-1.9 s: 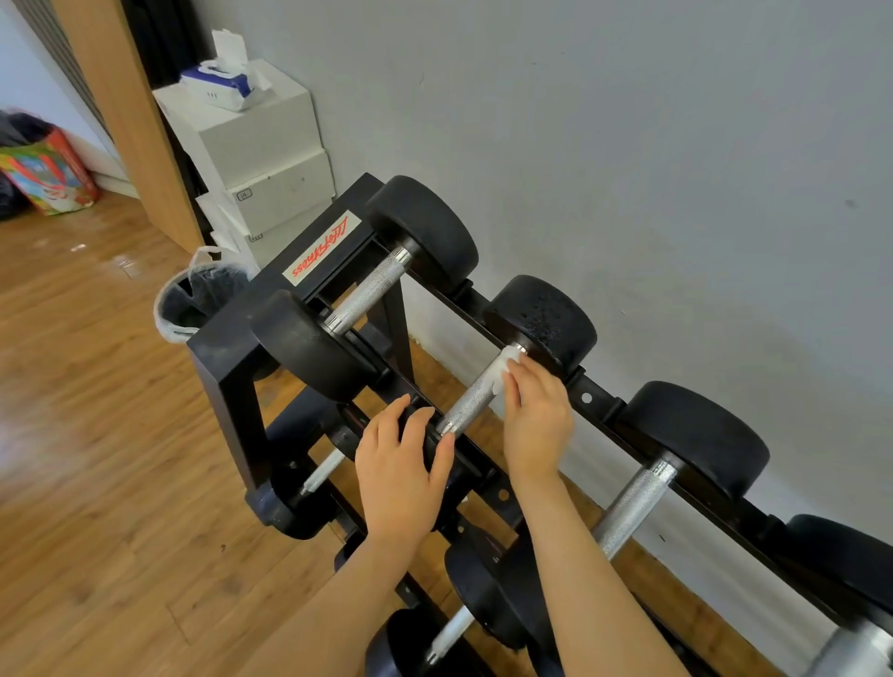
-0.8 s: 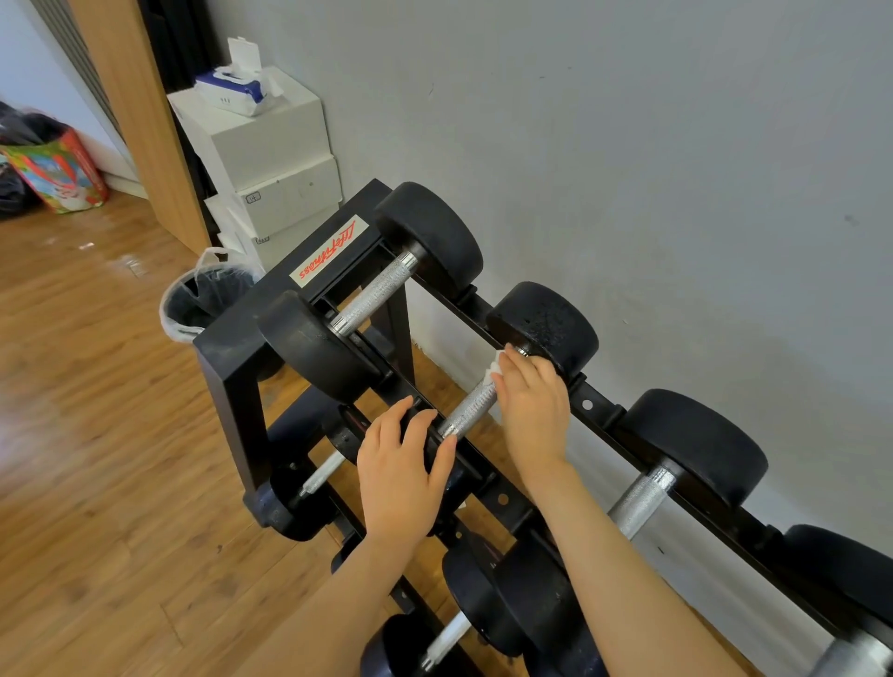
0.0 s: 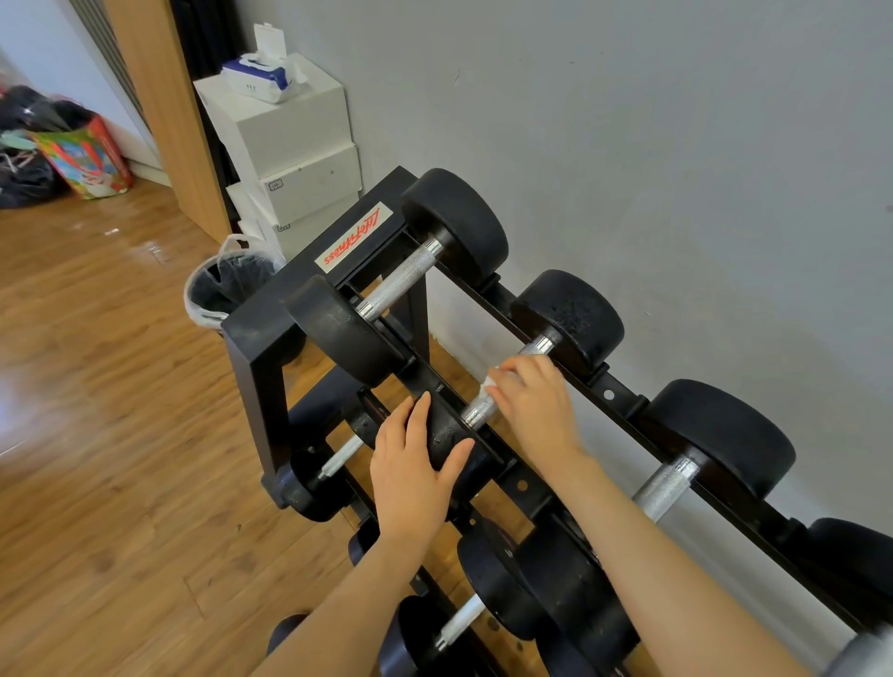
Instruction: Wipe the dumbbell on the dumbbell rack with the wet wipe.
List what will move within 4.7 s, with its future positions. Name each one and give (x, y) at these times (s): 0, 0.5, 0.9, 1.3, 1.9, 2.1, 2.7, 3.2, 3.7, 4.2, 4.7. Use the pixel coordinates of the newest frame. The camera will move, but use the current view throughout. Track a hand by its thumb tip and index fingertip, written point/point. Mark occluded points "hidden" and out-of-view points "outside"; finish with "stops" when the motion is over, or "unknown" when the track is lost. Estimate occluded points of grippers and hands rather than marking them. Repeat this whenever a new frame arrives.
crumpled white wet wipe: (490, 384) (471, 406) (499, 379) (496, 393) (513, 390) (498, 408) (501, 391) (480, 413) (477, 406) (466, 411) (466, 414)
right hand: (490, 394)/(495, 372) (475, 409)/(474, 391) (500, 387)/(506, 373) (490, 410)/(493, 391) (507, 392)/(517, 376) (490, 412)/(501, 394) (492, 402)/(504, 391) (479, 422)/(484, 412) (476, 412)/(481, 396) (466, 410)/(456, 397) (474, 410)/(457, 401)

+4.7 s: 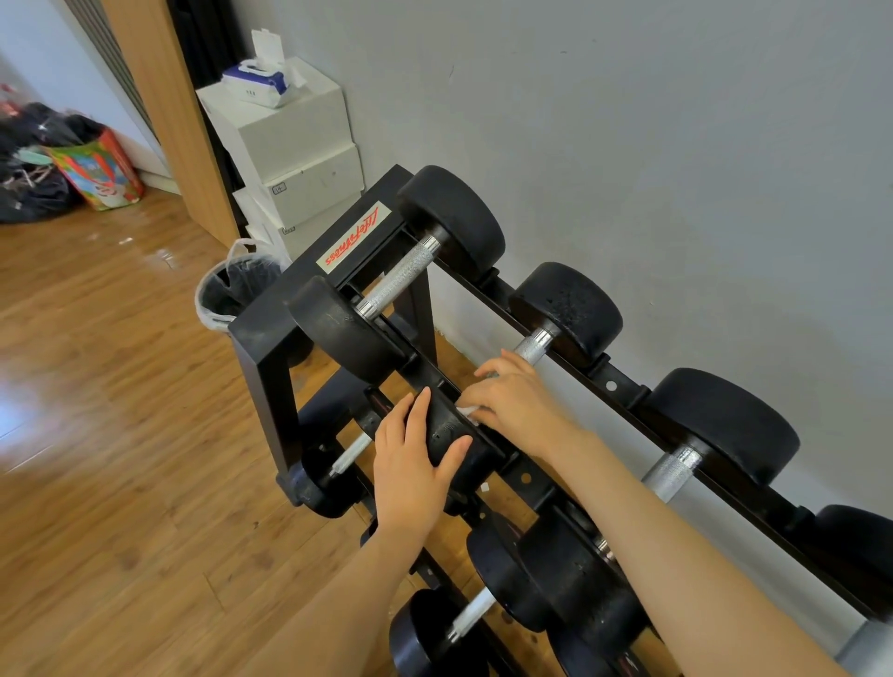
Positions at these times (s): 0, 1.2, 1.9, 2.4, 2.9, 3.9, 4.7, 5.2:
crumpled white wet wipe: (466, 409) (486, 416) (593, 317) (586, 301) (566, 285) (522, 404) (454, 428) (445, 416)
left hand: (462, 433)/(420, 386) (461, 435)/(420, 387) (470, 380)/(458, 360) (471, 383)/(465, 376) (473, 385)/(466, 374) (408, 405)/(410, 383) (384, 390)/(392, 360) (357, 347)/(362, 307)
right hand: (473, 404)/(457, 396) (482, 420)/(488, 413) (599, 324)/(605, 309) (591, 308)/(599, 296) (565, 287)/(568, 272) (521, 414)/(527, 391) (443, 439)/(455, 417) (434, 425)/(442, 408)

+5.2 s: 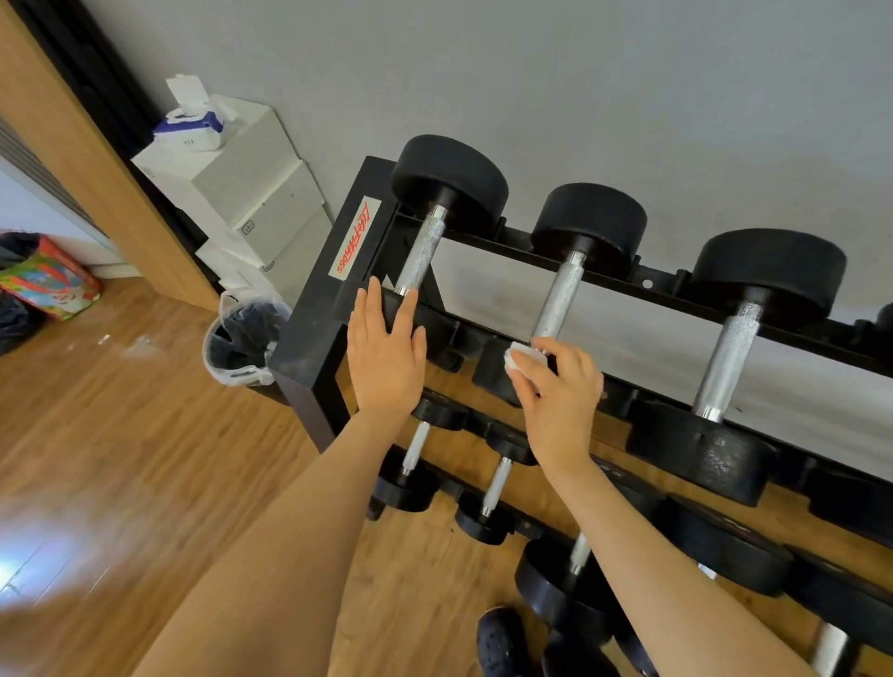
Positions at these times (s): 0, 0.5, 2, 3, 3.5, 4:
crumpled white wet wipe: (522, 357) (527, 364) (794, 307) (783, 275) (753, 312) (740, 317)
left hand: (414, 328)/(404, 291) (414, 331)/(405, 294) (667, 364)/(640, 336) (686, 383)/(660, 365) (683, 384)/(660, 367) (683, 384)/(663, 372)
right hand: (515, 370)/(517, 352) (524, 382)/(530, 356) (800, 328)/(800, 304) (787, 296)/(782, 278) (760, 324)/(760, 307) (745, 328)/(751, 305)

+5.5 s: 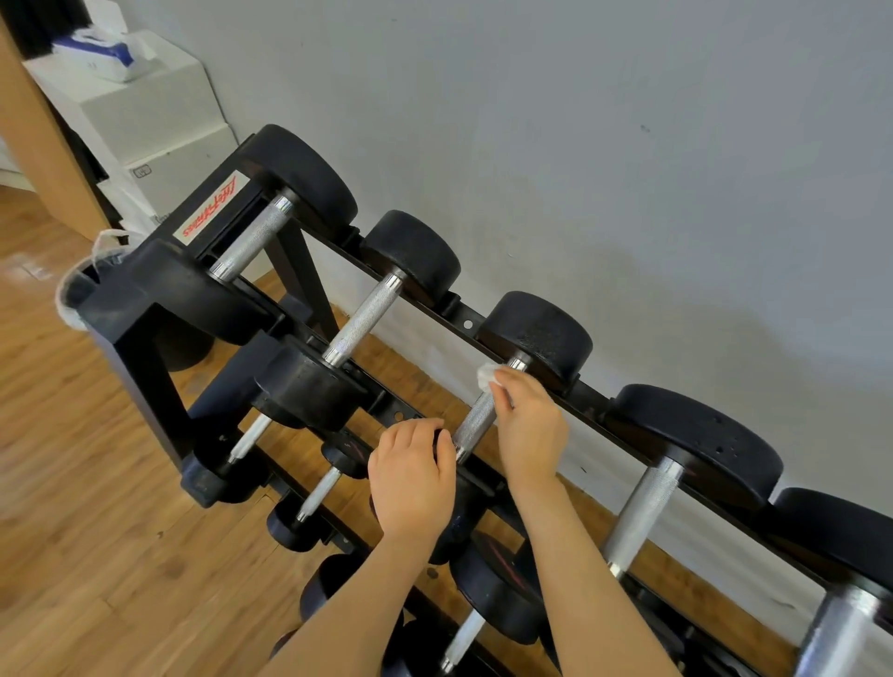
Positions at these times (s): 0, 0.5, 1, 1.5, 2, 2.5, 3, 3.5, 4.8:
crumpled white wet wipe: (490, 375) (498, 378) (502, 389) (506, 399) (498, 391) (478, 394) (475, 399) (463, 414) (465, 430)
left hand: (439, 431)/(440, 424) (437, 432)/(442, 427) (439, 428)/(445, 428) (438, 431)/(443, 429) (438, 431)/(442, 427) (440, 429)/(444, 426) (441, 432)/(445, 428) (438, 434)/(443, 430) (435, 454)/(411, 429)
right hand: (491, 389)/(498, 374) (502, 394)/(507, 380) (505, 403)/(510, 389) (507, 406)/(514, 391) (502, 404)/(508, 389) (474, 414)/(478, 395) (470, 406)/(471, 391) (465, 426)/(462, 410) (467, 434)/(461, 414)

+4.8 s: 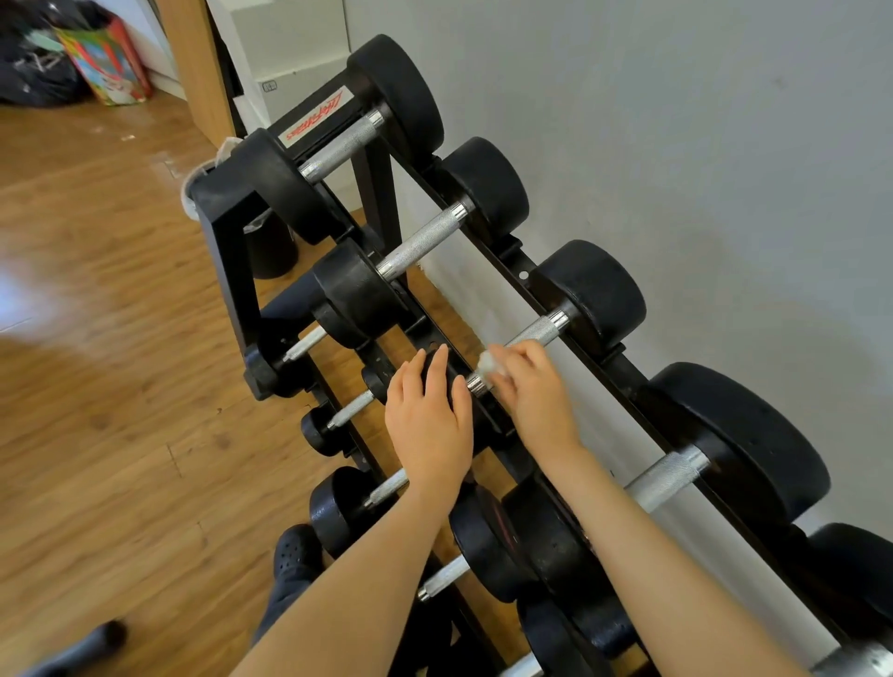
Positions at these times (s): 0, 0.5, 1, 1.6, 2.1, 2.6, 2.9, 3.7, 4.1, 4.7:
crumpled white wet wipe: (488, 364) (515, 364) (506, 377) (491, 382) (491, 382) (487, 372) (486, 367) (471, 384) (478, 388) (487, 391)
left hand: (452, 374)/(437, 350) (451, 376)/(437, 350) (452, 375)/(437, 350) (452, 375)/(438, 348) (452, 375)/(437, 350) (452, 376)/(439, 352) (453, 376)/(439, 351) (451, 396)/(433, 354) stops
right hand: (490, 368)/(489, 350) (514, 367)/(520, 346) (508, 382)/(508, 371) (497, 391)/(497, 372) (496, 389)/(496, 376) (490, 378)/(490, 358) (488, 372)/(488, 350) (477, 390)/(466, 373) (487, 410)/(478, 374) (486, 388)/(486, 379)

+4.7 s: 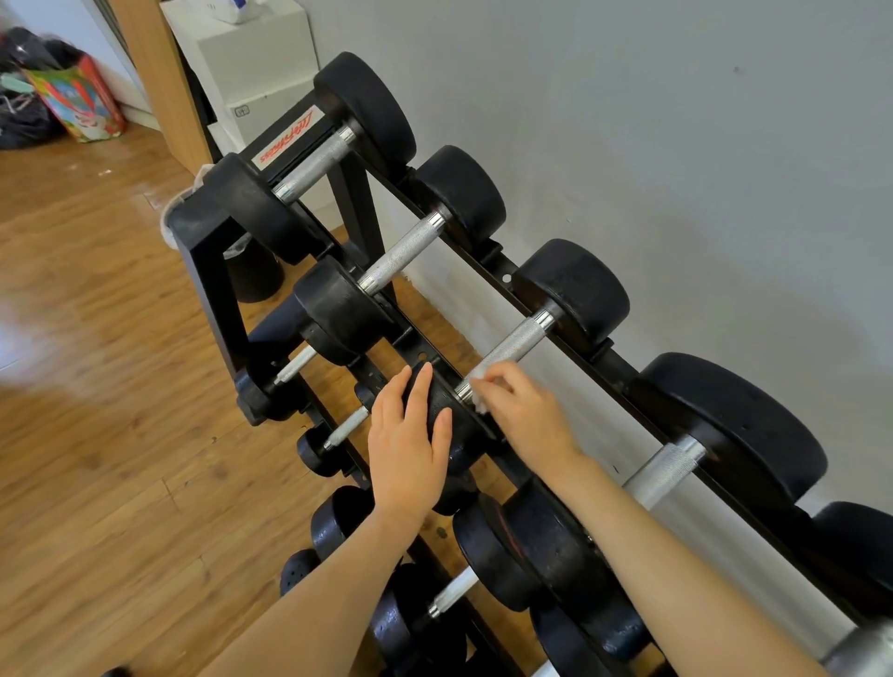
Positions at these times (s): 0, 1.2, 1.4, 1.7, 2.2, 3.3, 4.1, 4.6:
crumpled white wet wipe: (479, 398) (576, 418) (621, 462) (675, 533) (679, 532) (687, 467) (685, 458) (668, 474)
left hand: (441, 407)/(421, 366) (487, 444)/(471, 397) (543, 469)/(528, 421) (586, 494)/(565, 447) (584, 489)/(566, 468) (585, 498)/(593, 512) (590, 496)/(587, 494) (588, 498)/(591, 500)
right hand: (477, 395)/(476, 386) (579, 417)/(578, 391) (623, 463)/(625, 433) (680, 530)/(679, 506) (689, 541)/(687, 513) (683, 481)/(687, 461) (684, 478)/(685, 453) (671, 488)/(666, 463)

